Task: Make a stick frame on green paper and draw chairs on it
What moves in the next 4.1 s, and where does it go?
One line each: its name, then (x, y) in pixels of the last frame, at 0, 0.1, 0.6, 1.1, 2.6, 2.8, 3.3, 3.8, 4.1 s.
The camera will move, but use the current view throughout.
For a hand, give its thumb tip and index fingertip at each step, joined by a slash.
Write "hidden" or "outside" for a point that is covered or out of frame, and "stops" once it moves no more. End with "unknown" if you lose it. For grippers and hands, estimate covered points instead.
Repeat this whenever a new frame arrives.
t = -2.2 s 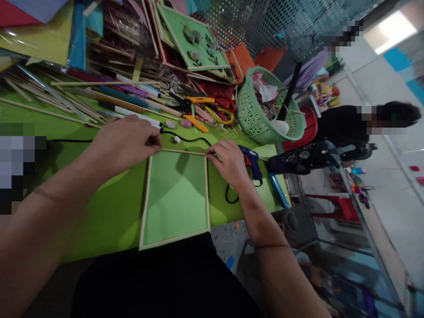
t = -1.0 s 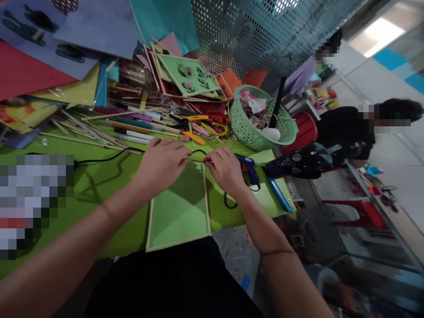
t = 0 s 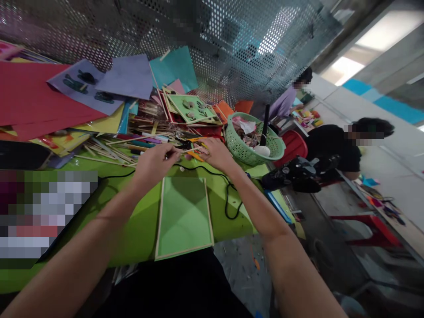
thin wooden stick: (185, 151) (184, 147) (177, 143) (180, 148) (179, 148) (179, 147) (175, 141) (178, 147) (179, 148)
orange-handled cutting pliers: (192, 147) (192, 147) (192, 147) (192, 147) (197, 152) (200, 150) (201, 155) (184, 157) (185, 157)
left hand: (178, 155)/(176, 158) (176, 151)/(174, 155) (172, 146)/(171, 153) (175, 151)/(175, 157) (174, 151)/(175, 157) (173, 151)/(173, 157) (171, 145)/(170, 152) (174, 150)/(174, 155) (175, 151)/(174, 158)
right hand: (199, 153)/(197, 142) (195, 158)/(192, 139) (185, 156)/(193, 140) (187, 156)/(196, 141) (191, 155)/(200, 138) (194, 157)/(202, 136) (198, 164)/(189, 149) (184, 169)/(176, 156) (182, 168)/(183, 161)

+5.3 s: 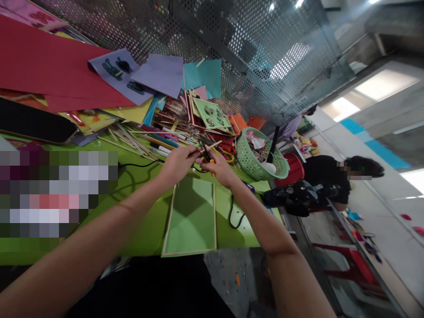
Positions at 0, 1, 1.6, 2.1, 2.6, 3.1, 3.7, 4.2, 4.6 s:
thin wooden stick: (203, 152) (198, 155) (194, 154) (204, 173) (194, 178) (196, 179) (200, 180) stops
orange-handled cutting pliers: hidden (206, 157) (210, 148) (212, 152) stops
left hand: (200, 153)/(195, 162) (199, 154)/(195, 164) (188, 154)/(197, 149) (200, 174)/(209, 164) (192, 166)/(190, 166) (185, 176)/(185, 177) (183, 175)/(183, 176) (183, 175)/(184, 176) (188, 172)/(185, 173)

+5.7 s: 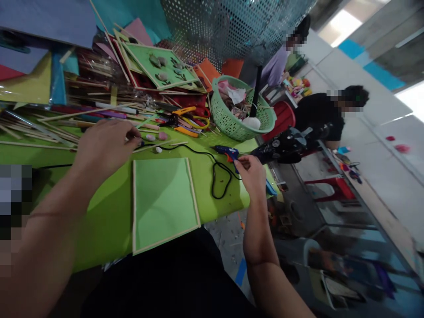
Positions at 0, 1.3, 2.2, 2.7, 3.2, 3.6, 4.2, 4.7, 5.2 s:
blue hot glue gun: (230, 155) (184, 154) (164, 155) stops
left hand: (137, 138)/(134, 139) (127, 166)/(135, 162) (122, 165)/(135, 161) (122, 165)/(135, 162) (123, 166)/(134, 162) stops
right hand: (235, 160)/(238, 160) (185, 166)/(190, 168) (164, 169)/(172, 168) (165, 170)/(174, 169) (166, 169)/(175, 168) (167, 169)/(176, 169) (168, 169)/(176, 168) (168, 172)/(175, 170) (168, 169)/(181, 175)

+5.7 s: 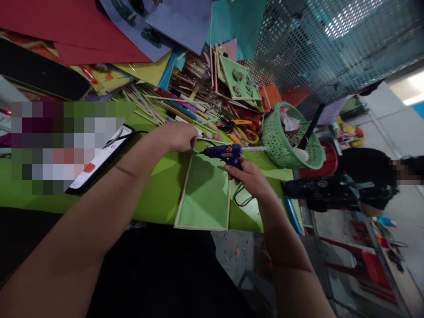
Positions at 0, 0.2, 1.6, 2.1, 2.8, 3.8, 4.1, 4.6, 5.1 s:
blue hot glue gun: (226, 154) (227, 154) (228, 155) (234, 156) (235, 159) (237, 158) (238, 160) stops
right hand: (222, 166)/(228, 172) (223, 167)/(230, 172) (225, 167)/(232, 173) (230, 168)/(234, 173) (230, 170)/(237, 174) (232, 170)/(238, 175) stops

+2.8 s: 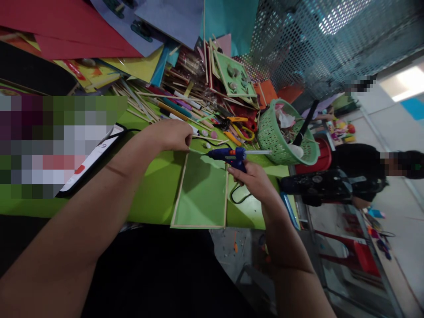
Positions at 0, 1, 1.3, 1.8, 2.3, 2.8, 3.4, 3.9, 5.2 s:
blue hot glue gun: (231, 156) (233, 156) (234, 157) (233, 157) (236, 159) (236, 158) (243, 158) (236, 158) (236, 158)
right hand: (226, 168)/(233, 172) (228, 168)/(234, 173) (229, 168)/(236, 174) (229, 168)/(233, 173) (230, 170)/(236, 174) (231, 169)/(236, 174) (235, 169)/(234, 169) (232, 164)/(232, 171) (232, 164)/(238, 175)

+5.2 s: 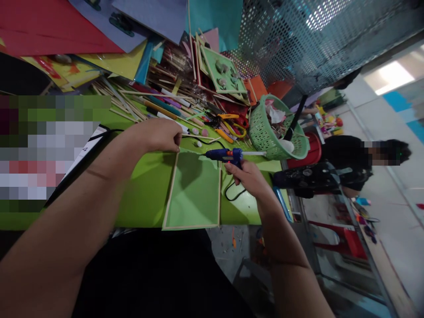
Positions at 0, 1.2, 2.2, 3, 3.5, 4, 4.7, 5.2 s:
blue hot glue gun: (228, 156) (232, 158) (240, 160) stops
right hand: (224, 162)/(231, 173) (227, 164)/(236, 174) (235, 165)/(242, 176) (240, 165)/(247, 175) (237, 166)/(245, 175) (237, 166)/(247, 176) stops

